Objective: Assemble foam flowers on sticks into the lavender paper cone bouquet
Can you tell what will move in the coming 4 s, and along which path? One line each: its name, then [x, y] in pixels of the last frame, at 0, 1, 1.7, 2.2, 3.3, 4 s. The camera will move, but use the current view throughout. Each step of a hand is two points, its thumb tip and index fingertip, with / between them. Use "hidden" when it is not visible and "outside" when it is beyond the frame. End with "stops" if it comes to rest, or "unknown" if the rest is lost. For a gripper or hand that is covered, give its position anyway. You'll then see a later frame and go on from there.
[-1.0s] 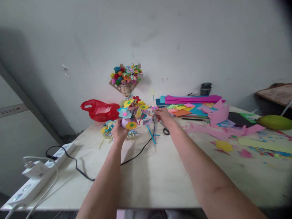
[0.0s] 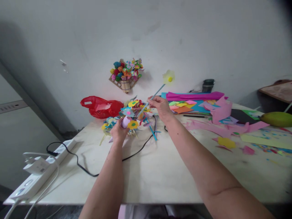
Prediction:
pale yellow foam flower on light blue stick: [163, 84] [175, 85] [164, 92] [167, 96] [158, 100] [156, 100]
right hand: [148, 100]/[152, 103] [157, 94]/[159, 100] [149, 100]/[150, 105] [148, 102]/[151, 106] [141, 110]/[144, 110] [144, 102]/[145, 106]

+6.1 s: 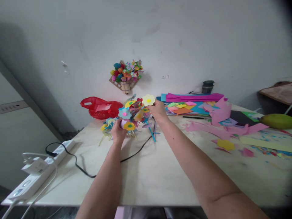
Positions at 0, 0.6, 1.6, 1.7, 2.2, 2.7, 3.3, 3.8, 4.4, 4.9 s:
foam flower bouquet in lavender paper cone: [131, 114] [131, 114] [129, 113] [129, 113] [128, 113] [128, 114] [127, 113] [128, 113] [122, 109] [123, 109]
pale yellow foam flower on light blue stick: [148, 100] [149, 102] [144, 103] [143, 103] [140, 105] [140, 106] [138, 106] [137, 106] hidden hidden
left hand: [127, 126]/[123, 121] [127, 124]/[123, 120] [126, 125]/[121, 121] [126, 125]/[121, 121] [126, 124]/[121, 121] [126, 125]/[121, 120] [127, 124]/[120, 123] [127, 125]/[120, 122] [124, 122]/[117, 123] [124, 122]/[116, 121]
right hand: [144, 104]/[144, 102] [143, 105]/[142, 107] [147, 107]/[144, 96] [148, 106]/[143, 95] [144, 107]/[139, 106] [143, 106]/[141, 108] [143, 108]/[138, 105] [143, 111]/[137, 105] [152, 106]/[149, 105] [153, 122]/[151, 121]

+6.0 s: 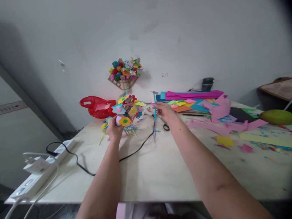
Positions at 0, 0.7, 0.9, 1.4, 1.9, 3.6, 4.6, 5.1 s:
lavender foam flower on blue stick: [155, 103] [164, 78] [165, 80] [158, 86] [153, 93] hidden [148, 97] [148, 99]
right hand: [153, 105]/[155, 103] [146, 98]/[150, 100] [142, 99]/[146, 103] [139, 105]/[141, 107] [137, 110]/[137, 111] unknown

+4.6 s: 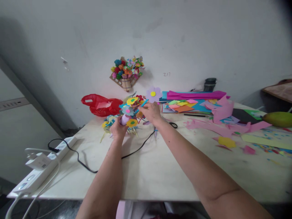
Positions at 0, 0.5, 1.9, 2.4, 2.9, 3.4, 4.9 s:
lavender foam flower on blue stick: [152, 96] [151, 97] [145, 101] [141, 105] [143, 104] [141, 105] [128, 103]
right hand: [139, 107]/[140, 110] [139, 108]/[140, 114] [138, 107]/[140, 104] [136, 110]/[139, 99] [140, 104]/[141, 107] [139, 107]/[140, 110] [154, 95]/[153, 97]

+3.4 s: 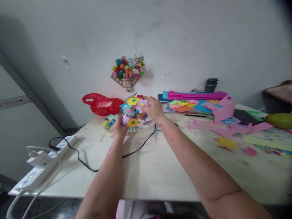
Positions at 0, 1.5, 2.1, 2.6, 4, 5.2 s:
foam flower bouquet in lavender paper cone: [132, 111] [129, 108] [129, 107] [136, 112] [132, 106] [111, 102]
lavender foam flower on blue stick: [142, 105] [129, 103] hidden hidden hidden hidden
left hand: [128, 123]/[123, 117] [127, 120]/[121, 116] [126, 119]/[123, 118] [129, 118]/[128, 120] [129, 119]/[123, 114] [120, 114]/[111, 115]
right hand: [140, 106]/[141, 109] [155, 95]/[154, 97] [147, 119]/[147, 117] [134, 127]/[134, 119] [148, 116]/[146, 114] [141, 129]/[141, 129]

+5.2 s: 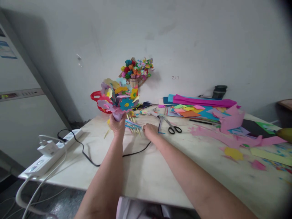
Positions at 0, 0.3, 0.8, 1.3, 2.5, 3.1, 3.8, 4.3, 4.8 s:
foam flower bouquet in lavender paper cone: [118, 100] [121, 99] [131, 101] [135, 106] [137, 109] [142, 112] stops
light blue foam flower on purple stick: hidden [147, 128] [160, 127] [165, 131] [190, 78] [194, 79] [180, 84] [175, 87] [171, 93]
left hand: [125, 113]/[117, 113] [128, 114]/[120, 114] [133, 116]/[124, 114] [133, 118]/[126, 114] [133, 121]/[127, 115] [138, 122]/[131, 116] stops
right hand: [144, 129]/[144, 130] [151, 130]/[148, 129] [161, 125]/[162, 122] [162, 124]/[161, 123] [164, 88]/[163, 96] [167, 87]/[163, 95] [157, 96]/[163, 105] [155, 97]/[162, 107] [150, 101]/[155, 109]

